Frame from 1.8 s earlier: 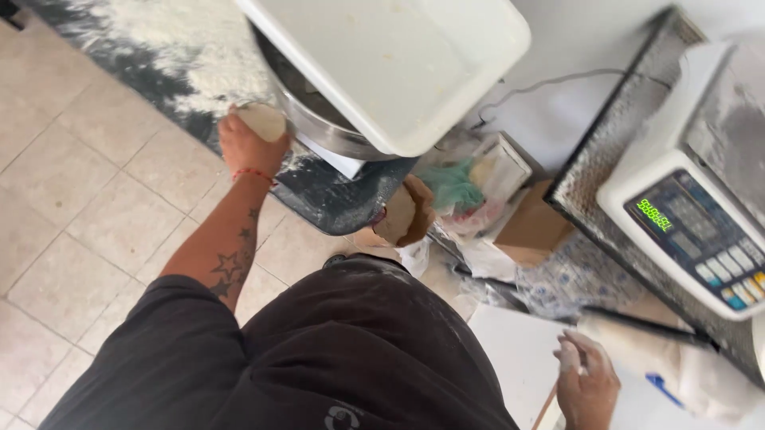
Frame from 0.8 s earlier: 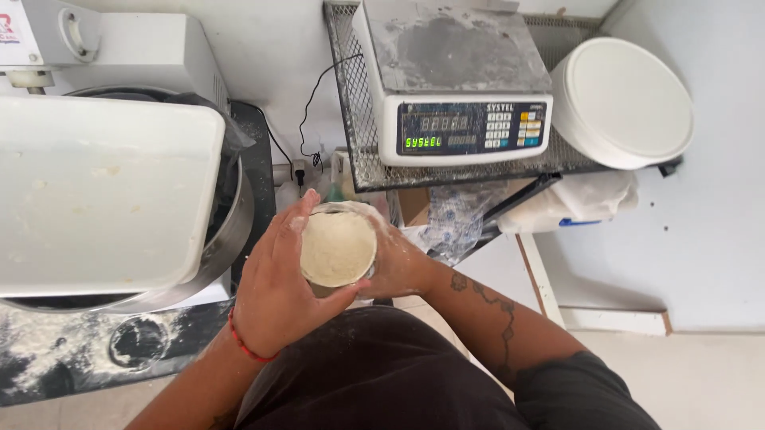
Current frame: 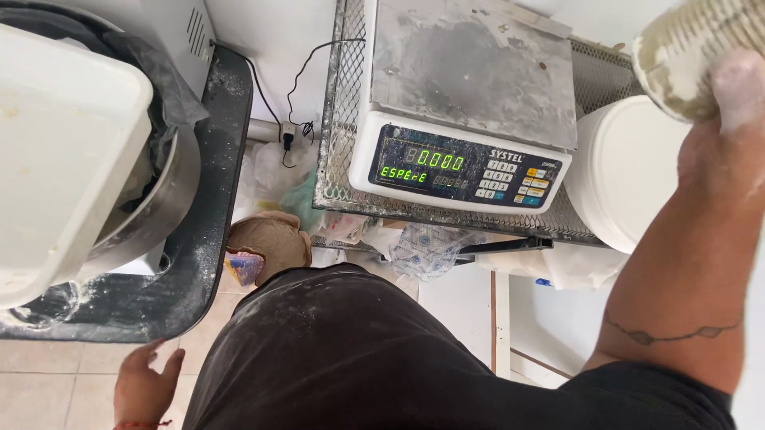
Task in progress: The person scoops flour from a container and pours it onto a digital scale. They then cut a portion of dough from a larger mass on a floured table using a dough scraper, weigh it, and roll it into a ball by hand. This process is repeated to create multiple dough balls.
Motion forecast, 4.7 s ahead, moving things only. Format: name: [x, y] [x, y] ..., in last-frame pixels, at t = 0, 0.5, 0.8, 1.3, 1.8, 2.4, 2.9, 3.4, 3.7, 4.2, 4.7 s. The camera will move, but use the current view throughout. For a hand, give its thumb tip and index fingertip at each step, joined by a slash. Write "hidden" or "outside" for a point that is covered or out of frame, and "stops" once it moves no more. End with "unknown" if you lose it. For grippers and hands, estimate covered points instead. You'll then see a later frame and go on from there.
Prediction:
metal flour can: [699, 57] [662, 185] [655, 147] [533, 49] [565, 32] [609, 88] [576, 49] [617, 70] [483, 179] [197, 299] [31, 304]
left hand: [181, 352]/[163, 342] [188, 336]/[152, 314] [217, 320]/[198, 304] [216, 388]/[198, 383] [212, 397]/[195, 394] [205, 373]/[191, 368] [208, 390]/[192, 387] [194, 367]/[186, 357] [201, 315]/[205, 290] [194, 344]/[111, 282] [62, 324]/outside
right hand: [726, 58]/[730, 19] [643, 214]/[706, 163] [644, 173]/[644, 116] [540, 76]/[542, 13] [550, 56]/[559, 30] [600, 109]/[622, 53] [567, 75]/[585, 11] [594, 93]/[646, 34] [444, 228]/[524, 164] [219, 339]/[199, 264] [418, 344]/[420, 325]

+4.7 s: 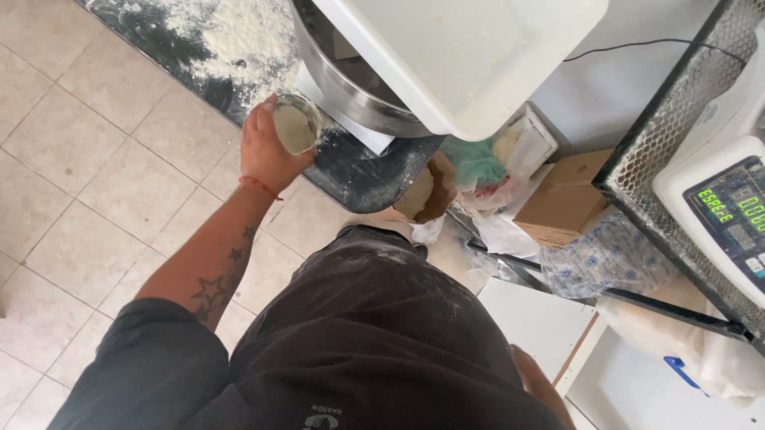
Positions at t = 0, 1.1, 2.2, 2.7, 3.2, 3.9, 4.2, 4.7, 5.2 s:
metal flour can: [294, 125] [289, 104] [289, 104] [289, 104] [289, 104] [289, 104] [314, 121] [279, 102] [233, 69]
left hand: [310, 155]/[275, 99] [269, 254]/[266, 227] unknown
right hand: [501, 336]/[506, 323] [448, 368]/[461, 360] [343, 320]/[362, 311] [322, 297]/[340, 287] [338, 309]/[347, 313] [291, 126]/[293, 117] [334, 135]/[339, 131] [305, 120]/[333, 117] [154, 1]/outside

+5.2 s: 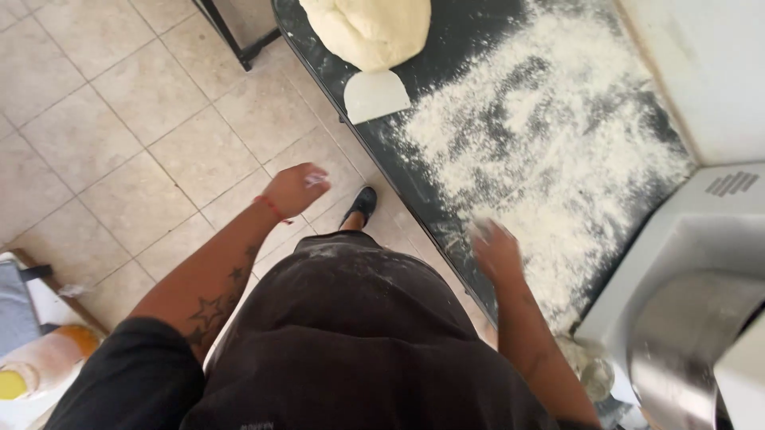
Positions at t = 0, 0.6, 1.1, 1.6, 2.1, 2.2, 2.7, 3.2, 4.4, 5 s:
white plastic dough scraper: [375, 96] [375, 96] [420, 58] [391, 40] [368, 52] [371, 53] [360, 45] [364, 87] [298, 23] [392, 103]
small dough portion: hidden hidden hidden hidden hidden hidden [342, 71] [313, 52] [288, 61] outside
left hand: [329, 185]/[326, 174] [343, 114]/[331, 111] [390, 82]/[392, 82] [357, 43]/[365, 26] [343, 82]/[345, 48] [341, 91]/[342, 49] [338, 91]/[335, 71] [328, 72]/[297, 52] [282, 77]/[286, 62] outside
right hand: [477, 238]/[476, 231] [393, 121]/[405, 98] [432, 70]/[428, 72] [399, 42]/[400, 43] [372, 60]/[372, 54] [376, 65]/[380, 63] [363, 49]/[368, 52] [368, 95]/[373, 88] [303, 25]/[313, 25] [403, 104]/[404, 123]

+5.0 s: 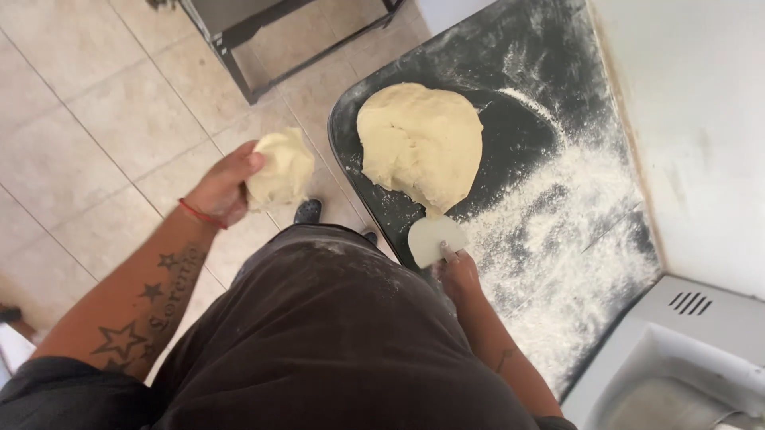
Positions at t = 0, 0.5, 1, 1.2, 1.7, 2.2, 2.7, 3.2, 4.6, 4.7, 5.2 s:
small dough portion: [280, 170] [368, 176] [504, 349] [512, 408] outside outside outside outside outside stops
left hand: [265, 156]/[281, 143] [383, 148]/[400, 162] [537, 367]/[536, 343] outside/[549, 400] outside outside outside outside/[463, 421] outside outside outside
right hand: [447, 245]/[442, 255] [431, 355]/[434, 353] outside outside outside outside outside outside outside outside outside

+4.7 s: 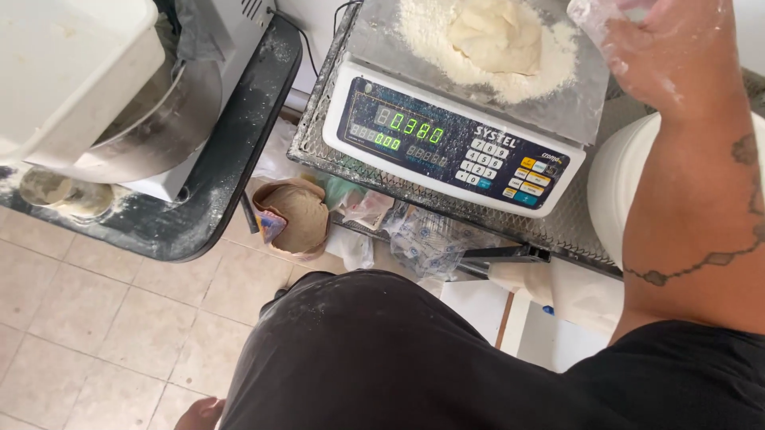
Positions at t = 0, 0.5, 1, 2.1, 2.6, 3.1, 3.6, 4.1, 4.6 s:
small dough portion: [495, 36] [486, 36] [483, 20] outside outside outside outside outside outside
left hand: [228, 393]/[217, 392] [222, 399]/[217, 392] outside/[230, 420] outside outside outside outside outside outside
right hand: [614, 12]/[626, 25] [517, 46]/[554, 36] [485, 44]/outside outside outside outside outside outside outside

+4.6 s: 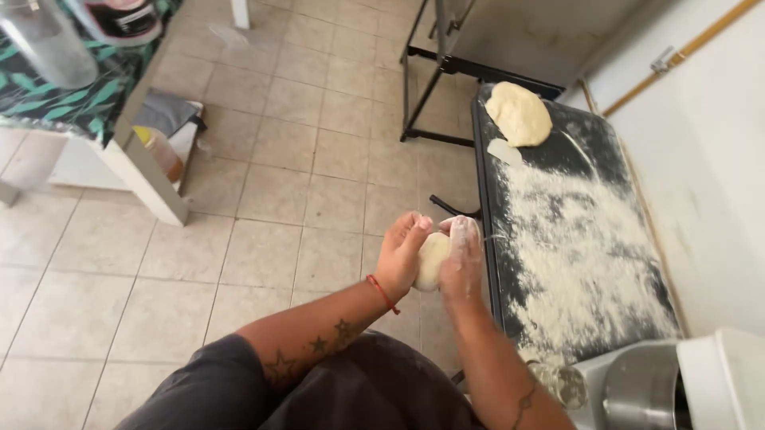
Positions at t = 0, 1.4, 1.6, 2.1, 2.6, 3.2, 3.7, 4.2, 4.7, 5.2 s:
small dough portion: [432, 260] [418, 224] [414, 237] [422, 231] [421, 242] [409, 239] [421, 239] [438, 221] [422, 240] [419, 247]
left hand: [424, 222]/[426, 233] [425, 200]/[422, 212] [399, 199]/[422, 201] [419, 204]/[421, 221] [396, 192]/[443, 206] [391, 189]/[431, 194] [423, 207]/[424, 214] [413, 198]/[433, 217] [396, 184]/[443, 205] [398, 199]/[430, 204]
right hand: [455, 225]/[439, 227] [436, 201]/[433, 190] [432, 204]/[422, 206] [440, 207]/[438, 198] [435, 210]/[440, 210] [404, 228]/[414, 214] [437, 212]/[429, 202] [449, 199]/[451, 196] [426, 212]/[424, 208] [434, 216]/[427, 217]

